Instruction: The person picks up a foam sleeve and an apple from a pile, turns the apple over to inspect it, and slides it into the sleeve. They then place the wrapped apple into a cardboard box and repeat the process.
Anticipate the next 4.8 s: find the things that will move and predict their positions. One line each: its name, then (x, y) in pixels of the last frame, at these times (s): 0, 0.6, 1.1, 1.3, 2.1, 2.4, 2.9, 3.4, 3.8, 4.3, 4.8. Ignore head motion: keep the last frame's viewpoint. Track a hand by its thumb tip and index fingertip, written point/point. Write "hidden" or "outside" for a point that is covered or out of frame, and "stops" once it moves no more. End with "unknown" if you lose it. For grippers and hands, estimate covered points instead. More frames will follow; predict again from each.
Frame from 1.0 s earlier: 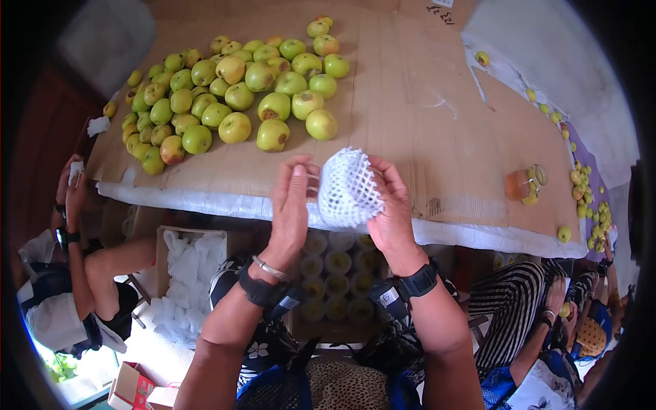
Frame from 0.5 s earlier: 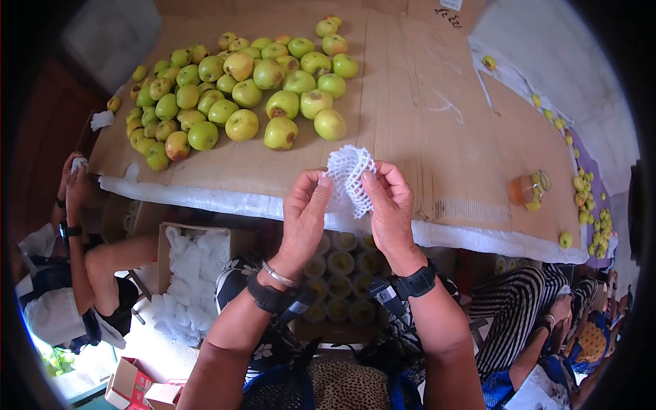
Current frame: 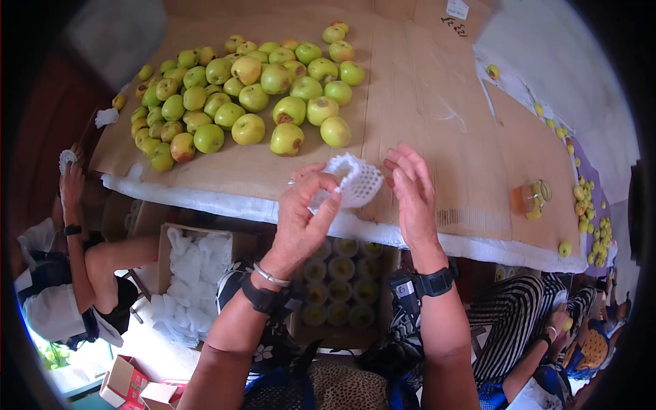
white foam net sleeve: (354, 180) (339, 224) (350, 197) (346, 185) (343, 182) (338, 204) (353, 218) (303, 204) (193, 175) (201, 171) (288, 161)
yellow-green apple with brown bruise: (287, 139) (287, 139) (287, 139) (287, 139) (287, 139) (287, 139) (287, 139) (287, 139) (287, 139) (287, 143) (357, 190)
left hand: (339, 197)/(337, 194) (328, 229)/(332, 225) (323, 211)/(321, 202) (336, 204)/(336, 188) (323, 191)/(312, 180) (342, 215)/(327, 187) (358, 262)/(362, 207) (316, 217)/(330, 210) (200, 163)/(206, 160) (211, 162)/(218, 159) (305, 181)/(293, 160)
right hand: (394, 172)/(394, 154) (345, 207)/(330, 198) (374, 181)/(358, 176) (373, 193)/(366, 185) (384, 187)/(379, 168) (331, 233)/(350, 171) (341, 261)/(329, 217) (325, 250)/(313, 246) (299, 153)/(316, 137) (274, 160)/(291, 127) (354, 206)/(358, 170)

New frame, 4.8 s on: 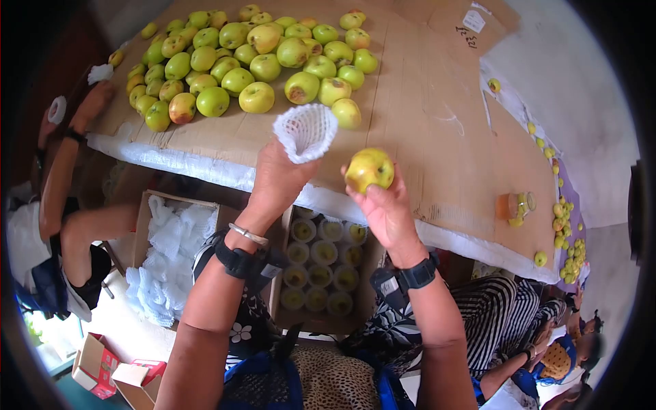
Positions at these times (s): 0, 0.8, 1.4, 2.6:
white foam net sleeve: (304, 133) (350, 180) (386, 173) (384, 163)
yellow-green apple with brown bruise: (370, 171) (386, 191) (400, 186) (384, 177)
left hand: (319, 155)/(309, 133) (351, 188)/(351, 154) (360, 178)/(370, 149) (387, 186)/(370, 150)
right hand: (371, 186)/(373, 152) (387, 215)/(399, 162) (387, 205)/(415, 159) (385, 187)/(409, 152)

